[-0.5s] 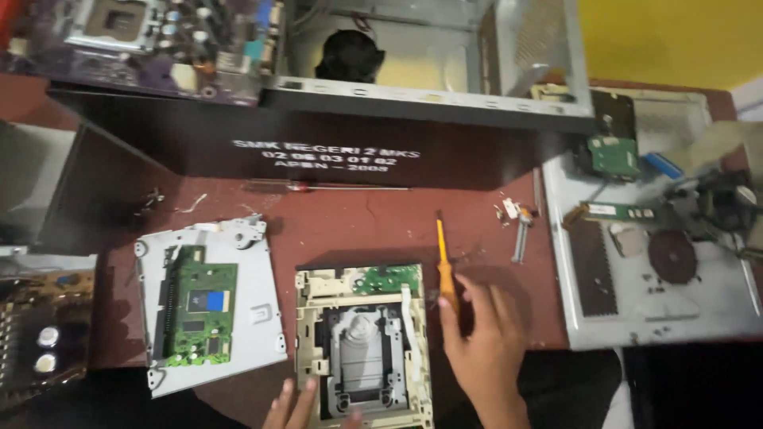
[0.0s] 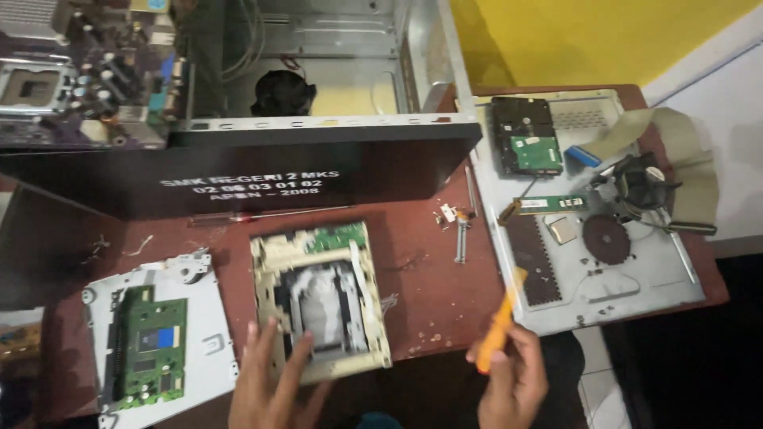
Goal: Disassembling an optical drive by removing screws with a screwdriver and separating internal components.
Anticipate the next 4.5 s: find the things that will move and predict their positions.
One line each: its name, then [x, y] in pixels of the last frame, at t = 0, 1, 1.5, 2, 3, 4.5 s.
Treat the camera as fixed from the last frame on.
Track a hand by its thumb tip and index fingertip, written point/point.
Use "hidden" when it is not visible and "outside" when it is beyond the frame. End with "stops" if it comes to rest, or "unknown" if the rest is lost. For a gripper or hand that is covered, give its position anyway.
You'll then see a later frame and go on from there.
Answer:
yellow screwdriver: [500, 324] [511, 348] [494, 342] [376, 287] outside outside
beige optical drive chassis: [320, 304] [307, 273] stops
small laser pickup assembly with white ribbon cable: hidden hidden [490, 289] [329, 416] [344, 377] [350, 379]
left hand: [329, 376]/[311, 335] [457, 158]/[467, 146] [505, 301]/[492, 274] [352, 411]/[346, 388] [377, 390]/[363, 340] [378, 393]/[367, 342]
right hand: [497, 350]/[499, 327] [501, 362]/[508, 347] [484, 357]/[467, 343] [366, 314]/[364, 283] outside outside

